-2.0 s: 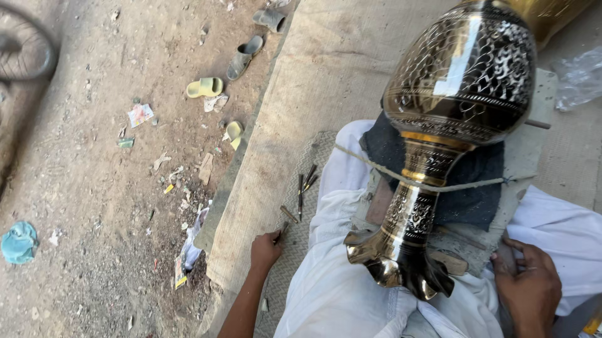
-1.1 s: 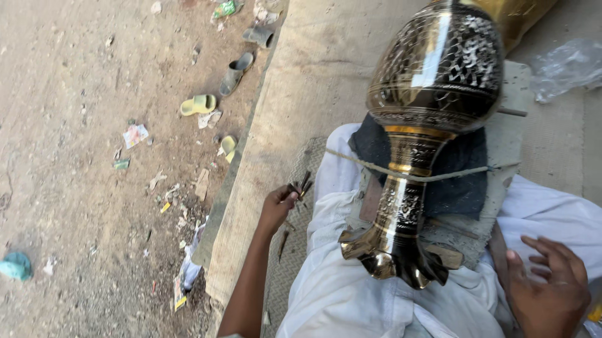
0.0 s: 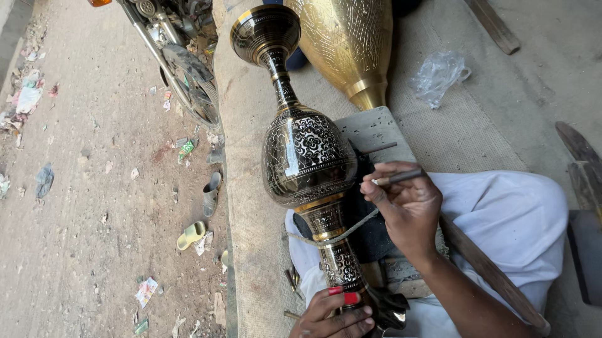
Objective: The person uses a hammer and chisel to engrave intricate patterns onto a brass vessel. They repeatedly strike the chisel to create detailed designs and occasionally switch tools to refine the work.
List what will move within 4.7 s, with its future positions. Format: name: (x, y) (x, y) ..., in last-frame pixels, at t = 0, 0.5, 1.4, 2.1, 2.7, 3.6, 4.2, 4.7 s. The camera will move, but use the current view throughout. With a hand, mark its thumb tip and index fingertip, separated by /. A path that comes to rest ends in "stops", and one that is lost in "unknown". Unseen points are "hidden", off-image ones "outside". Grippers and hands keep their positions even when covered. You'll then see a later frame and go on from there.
black and gold engraved brass vase: (311, 169) (314, 174) (312, 178) (310, 177) (310, 177) (315, 178) (338, 167) (340, 167)
dark-handled engraving tool: (397, 177) (372, 191) (373, 204) (370, 203) (375, 193) (358, 205) (371, 201) (375, 198)
left hand: (369, 319)/(369, 318) outside/(382, 331) outside/(373, 337) outside outside outside/(378, 336) (369, 324)/(386, 334) (374, 327)/(389, 330)
right hand: (369, 185)/(376, 173) (348, 186)/(357, 182) (351, 193)/(363, 195) (349, 194)/(360, 197) (355, 187)/(366, 184) (336, 198)/(347, 196) (349, 193)/(362, 191) (353, 188)/(367, 189)

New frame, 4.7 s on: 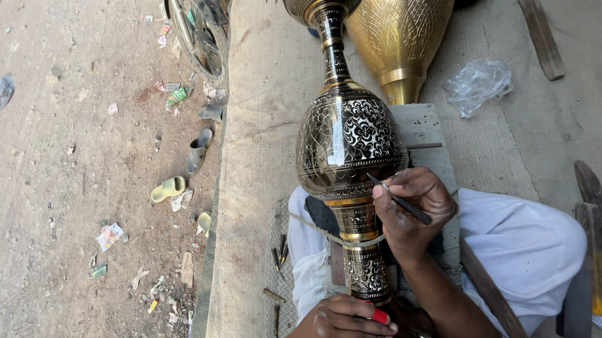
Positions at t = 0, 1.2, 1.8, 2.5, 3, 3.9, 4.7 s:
black and gold engraved brass vase: (351, 155) (340, 150) (333, 156) (315, 157) (312, 159) stops
dark-handled engraving tool: (401, 201) (440, 234) (405, 233) (385, 218) (389, 197) (384, 199) (383, 205)
left hand: (356, 321)/(369, 326) (399, 318)/(407, 333) outside (350, 325)/(354, 318) (349, 331)/(353, 324) (349, 332)/(343, 321) (353, 330)/(342, 319)
right hand: (381, 186)/(397, 190) (414, 220)/(436, 223) (383, 223)/(400, 225) (363, 205)/(377, 207) (373, 184)/(387, 189) (367, 184)/(383, 192) (365, 188)/(383, 196)

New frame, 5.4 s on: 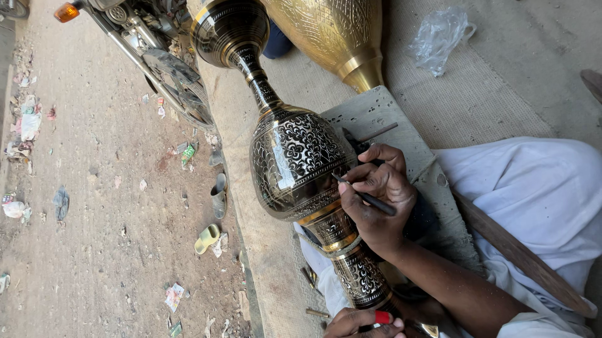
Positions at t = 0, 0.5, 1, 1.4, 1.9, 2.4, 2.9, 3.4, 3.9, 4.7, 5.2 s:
black and gold engraved brass vase: (305, 176) (305, 177) (307, 177) (309, 176) (311, 175) (314, 173) (314, 168) (321, 163) (319, 169) (324, 166) (325, 165)
dark-handled engraving tool: (367, 197) (368, 196) (364, 206) (356, 216) (348, 226) (339, 231) (373, 190) (373, 190) (372, 192) (358, 211) (344, 225)
left hand: (400, 332)/(397, 327) (403, 337)/(401, 329) outside/(403, 332) outside/(404, 331) (414, 336)/(406, 333) outside/(410, 332) (387, 323)/(388, 319) (404, 320)/(413, 309) (407, 316)/(413, 316) (410, 320)/(420, 318) (415, 313)/(419, 316)
right hand: (343, 186)/(360, 188) (346, 184)/(363, 189) (341, 192)/(361, 199) (331, 203)/(352, 209) (322, 216)/(345, 219) (317, 226)/(333, 226) (355, 190)/(370, 187) (354, 183)/(373, 186) (350, 181)/(368, 187) (333, 200)/(353, 207) (318, 218)/(341, 221)

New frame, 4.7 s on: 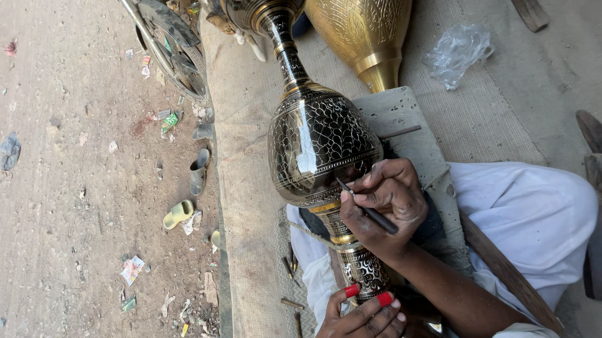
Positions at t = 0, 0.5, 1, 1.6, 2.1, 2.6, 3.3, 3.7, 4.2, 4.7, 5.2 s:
black and gold engraved brass vase: (326, 158) (329, 157) (331, 153) (331, 152) (334, 156) (337, 157) (338, 156) (338, 156) (339, 155) (342, 152) (337, 152)
dark-handled engraving tool: (369, 208) (352, 220) (366, 209) (390, 194) (382, 194) (383, 195) (383, 196) (381, 198) (369, 209) (356, 216) (339, 217)
left hand: (390, 321)/(401, 321) (396, 315)/(402, 318) (374, 333)/(388, 324) (397, 316)/(408, 305) (402, 311)/(407, 302) (407, 310)/(405, 304) (406, 313)/(409, 305) (405, 313)/(409, 307) (410, 312)/(409, 308) (408, 312)/(412, 306) (401, 312)/(414, 313)
right hand: (344, 194)/(365, 204) (325, 210)/(351, 216) (337, 199)/(358, 204) (367, 186)/(386, 190) (362, 179)/(381, 188) (361, 179)/(381, 189) (362, 180)/(382, 190) (359, 179)/(379, 195) (345, 192)/(367, 204) (330, 201)/(352, 209) (316, 207)/(334, 209)

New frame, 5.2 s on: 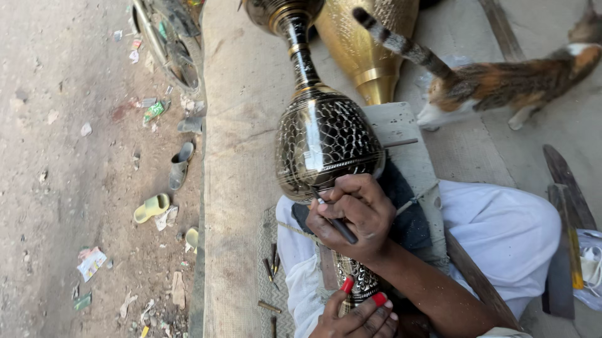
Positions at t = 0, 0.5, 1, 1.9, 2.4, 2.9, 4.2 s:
dark-handled engraving tool: (335, 219) (356, 208) (392, 191) (387, 200) (375, 208) (359, 215) (401, 178)
left hand: (379, 320)/(392, 320) (350, 320)/(359, 313) (378, 317)/(388, 305) (383, 317)/(391, 313) (385, 319)/(390, 318) (384, 321)/(391, 317) (384, 315)/(392, 313)
right hand: (313, 207)/(331, 210) (332, 199)/(351, 204) (372, 179)/(391, 186) (368, 180)/(383, 197) (352, 190)/(372, 205) (336, 197)/(358, 208) (383, 173)/(403, 176)

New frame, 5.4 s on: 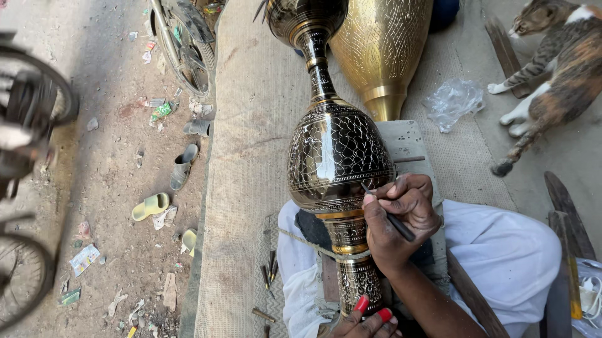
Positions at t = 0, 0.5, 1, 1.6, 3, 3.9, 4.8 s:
black and gold engraved brass vase: (340, 171) (340, 169) (341, 168) (343, 167) (336, 155) (340, 168) (341, 169)
dark-handled engraving tool: (388, 214) (378, 221) (369, 223) (358, 227) (396, 187) (398, 206) (382, 217)
left hand: (392, 332)/(396, 329) (390, 328)/(392, 325) (388, 328)/(392, 326) (384, 325)/(388, 327) (361, 333)/(369, 304) (387, 324)/(391, 325) (385, 327)/(392, 326)
right hand: (371, 194)/(387, 211) (358, 202)/(377, 217) (348, 204)/(368, 219) (334, 209)/(357, 219) (379, 182)/(398, 185) (378, 189)/(395, 202) (362, 200)/(380, 215)

